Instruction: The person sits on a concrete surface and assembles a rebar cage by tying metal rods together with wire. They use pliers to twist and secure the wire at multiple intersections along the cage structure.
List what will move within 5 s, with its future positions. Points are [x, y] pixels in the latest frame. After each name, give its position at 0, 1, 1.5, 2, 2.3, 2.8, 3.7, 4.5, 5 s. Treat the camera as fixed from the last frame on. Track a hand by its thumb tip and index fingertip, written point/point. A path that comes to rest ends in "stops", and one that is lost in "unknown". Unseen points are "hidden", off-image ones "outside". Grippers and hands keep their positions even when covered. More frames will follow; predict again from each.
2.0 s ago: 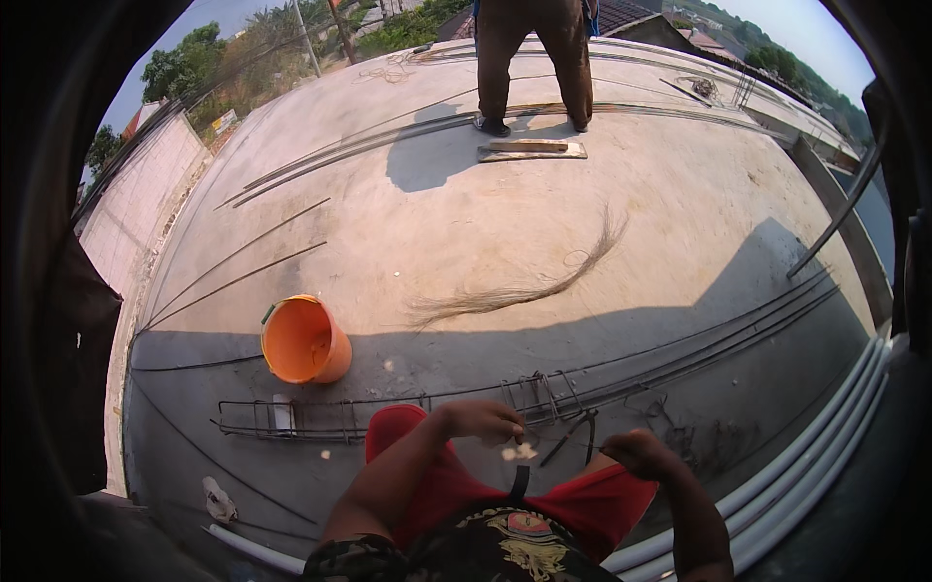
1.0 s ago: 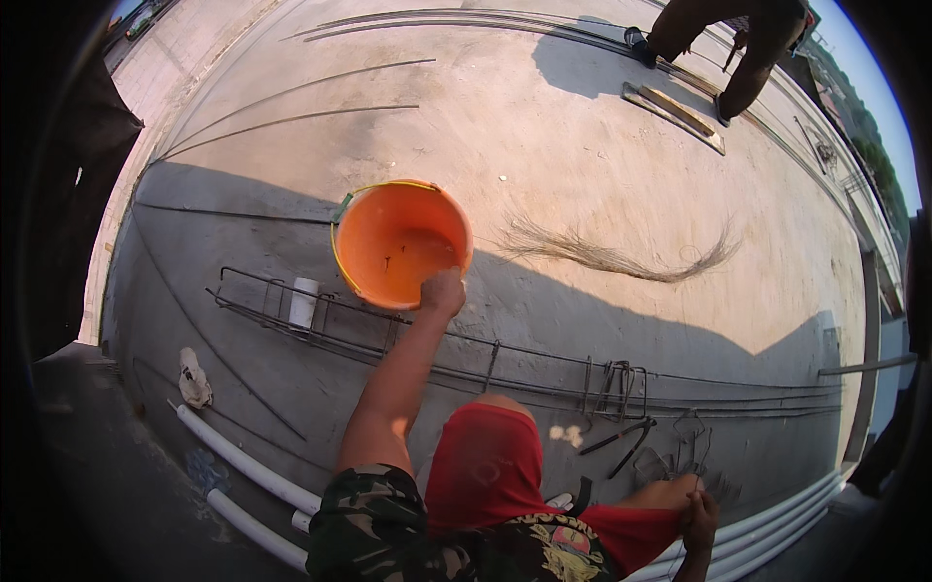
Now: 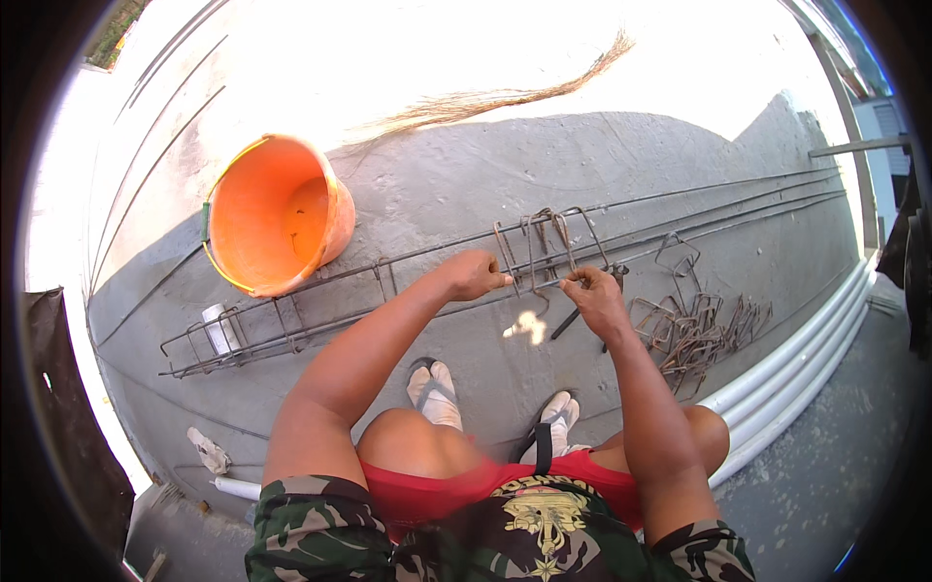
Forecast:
thin tie wire: [536, 282] [510, 299] [502, 300] [532, 300] [527, 314] [511, 305] [506, 303] [500, 297] [509, 298]
rectangular steel stirrup: [505, 258] [506, 260] [487, 262] [488, 262] [489, 260] [495, 258] [494, 258] [486, 257] [481, 260]
left hand: [512, 282]/[496, 271] [499, 305]/[494, 306] [501, 304]/[494, 305] [514, 303]/[498, 305] [512, 300]/[502, 303] [505, 300]/[499, 302] [501, 301]/[501, 279] [495, 295]/[506, 290] [501, 301]/[507, 302]
right hand: [566, 282]/[573, 279] [518, 297]/[529, 288] [503, 299]/[507, 290] [533, 305]/[523, 305] [537, 336]/[530, 327] [513, 308]/[509, 299] [504, 302]/[499, 298] [504, 300]/[499, 305] [506, 301]/[505, 307]

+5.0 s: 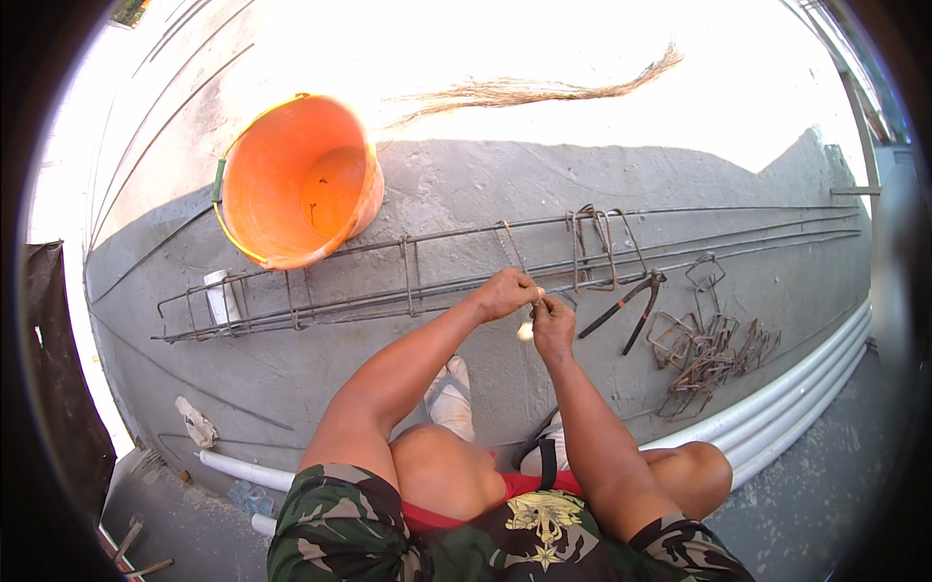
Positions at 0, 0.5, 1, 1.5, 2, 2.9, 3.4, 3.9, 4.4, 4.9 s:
thin tie wire: [539, 297] [535, 297] [536, 297] [539, 301] [529, 296] [527, 291] [527, 290] [523, 289] [527, 292] [520, 288]
rectangular steel stirrup: [514, 253] [515, 253] [511, 253] [510, 255] [514, 256] [514, 257] [515, 257] [516, 255] [540, 251] [526, 255]
left hand: [532, 299]/[536, 300] [536, 292]/[534, 288] [535, 289]/[536, 289] [529, 308]/[529, 300] [525, 300]/[519, 287] [519, 289]/[516, 289] [525, 283]/[527, 285] [532, 277]/[528, 295] [530, 303]/[530, 297] [543, 293]/[532, 302]

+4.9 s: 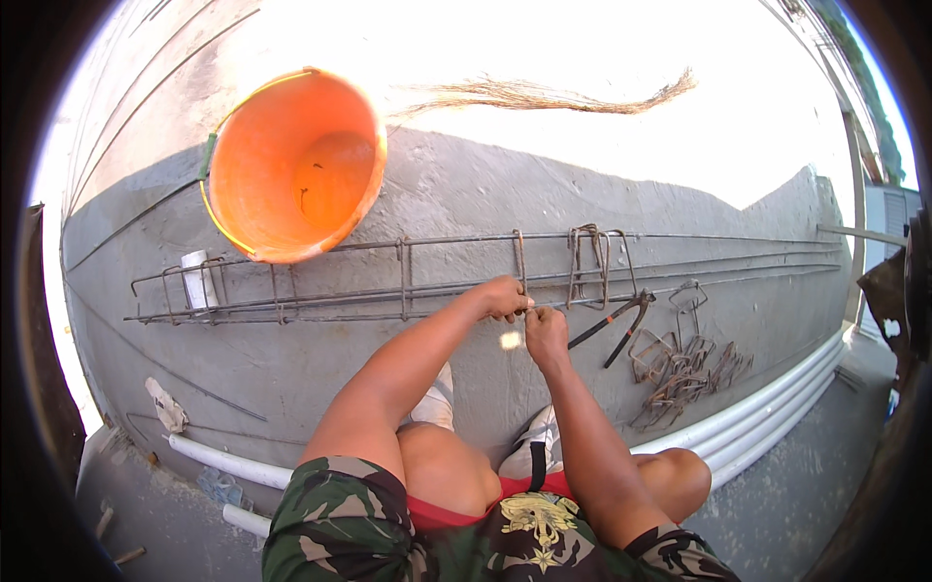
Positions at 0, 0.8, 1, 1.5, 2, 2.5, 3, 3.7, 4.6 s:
black and orange pliers: [619, 322] [619, 322] [619, 322] [638, 342] [556, 332] [560, 331] [558, 326] [551, 325] [556, 336]
thin tie wire: [529, 307] [528, 332] [530, 351] [530, 351] [530, 351] [530, 351] [530, 351] [530, 351] [544, 354]
left hand: [534, 303]/[521, 310] [534, 303]/[521, 309] [534, 299]/[522, 307] [467, 209]/[466, 231] [540, 294]/[529, 309] stops
right hand: [529, 310]/[531, 320] [538, 324]/[537, 329] [588, 323]/[636, 329] [631, 343]/[629, 339] [592, 375]/[591, 331] [588, 361]/[597, 323] [578, 348]/[591, 314] [595, 354]/[579, 317] [584, 364]/[582, 356]

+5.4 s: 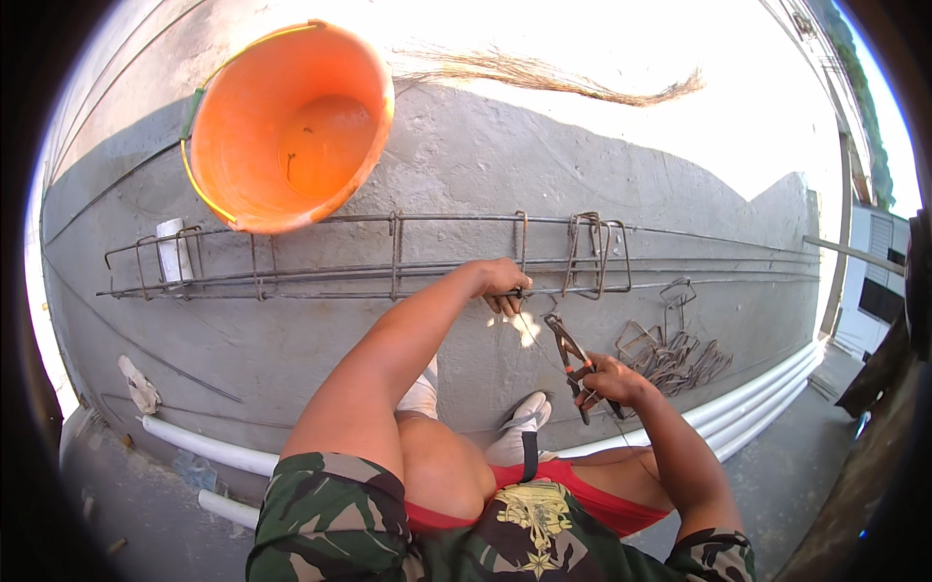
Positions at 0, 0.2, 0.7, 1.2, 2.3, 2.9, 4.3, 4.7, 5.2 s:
black and orange pliers: [575, 361] [580, 324] [567, 313] [559, 321] [557, 350] [565, 358] [552, 344] [553, 348] [572, 347]
thin tie wire: [539, 343] [539, 343] [539, 343] [536, 317] [562, 309] hidden [545, 313] [547, 311] hidden
left hand: [529, 283]/[524, 300] [532, 282]/[525, 301] [536, 281]/[528, 300] [535, 282]/[529, 304] [524, 284]/[519, 299] [557, 343]/[573, 326] [536, 279]/[517, 302] [532, 278]/[512, 290] [570, 344]/[577, 338]
right hand: [580, 382]/[572, 353] [596, 354]/[588, 311] [579, 342]/[578, 307] [572, 340]/[586, 338] [546, 359]/[544, 371] [564, 353]/[557, 361] [562, 375]/[569, 378] [554, 382]/[562, 391] [576, 377]/[582, 372]

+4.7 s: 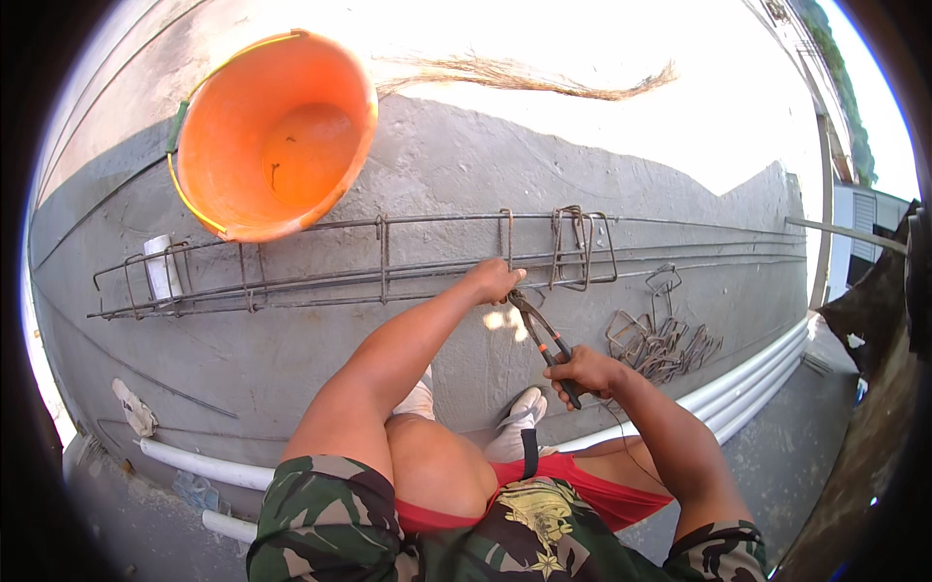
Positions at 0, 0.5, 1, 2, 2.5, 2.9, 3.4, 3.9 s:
black and orange pliers: [545, 342] [563, 340] [562, 339] [565, 346] [563, 350] [560, 347] [532, 351] [521, 346]
thin tie wire: [536, 306] hidden hidden hidden hidden hidden [513, 296] [516, 306]
left hand: [519, 275]/[500, 288] [560, 337]/[567, 330] [557, 343]/[564, 335] [566, 358]/[577, 348] [558, 363]/[584, 345] [554, 354]/[575, 346] [500, 309]/[513, 288] [514, 305]/[500, 310]
right hand: [548, 375]/[556, 383] [569, 368]/[575, 364] [573, 364]/[589, 355] [573, 384]/[573, 388] [582, 390]/[576, 384] [567, 390]/[593, 356] [549, 381]/[538, 386] [535, 354]/[519, 361]

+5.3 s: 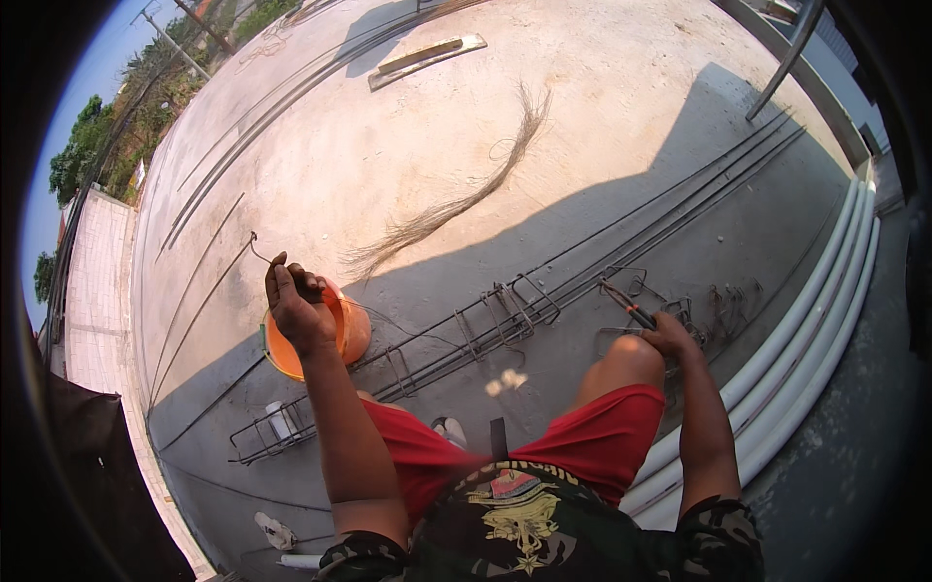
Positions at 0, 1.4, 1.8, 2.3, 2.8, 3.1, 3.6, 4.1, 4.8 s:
black and orange pliers: [632, 306] [576, 371] stops
thin tie wire: [262, 253] [482, 292] [450, 288] [481, 327] [485, 329] [475, 322] [466, 322] stops
left hand: [278, 267]/[284, 254] [447, 290]/[454, 309] [412, 306]/[411, 305] [420, 311]/[421, 308] [469, 319]/[470, 320] [469, 320]/[469, 321] [466, 313]/[466, 318] [462, 310]/[463, 317] [461, 321]/[463, 322]
right hand: [636, 334]/[645, 324] [516, 297]/[513, 290] [495, 281]/[494, 275] [510, 317]/[507, 317] [499, 339]/[497, 334] [481, 333]/[476, 330] [469, 324]/[472, 333] stops

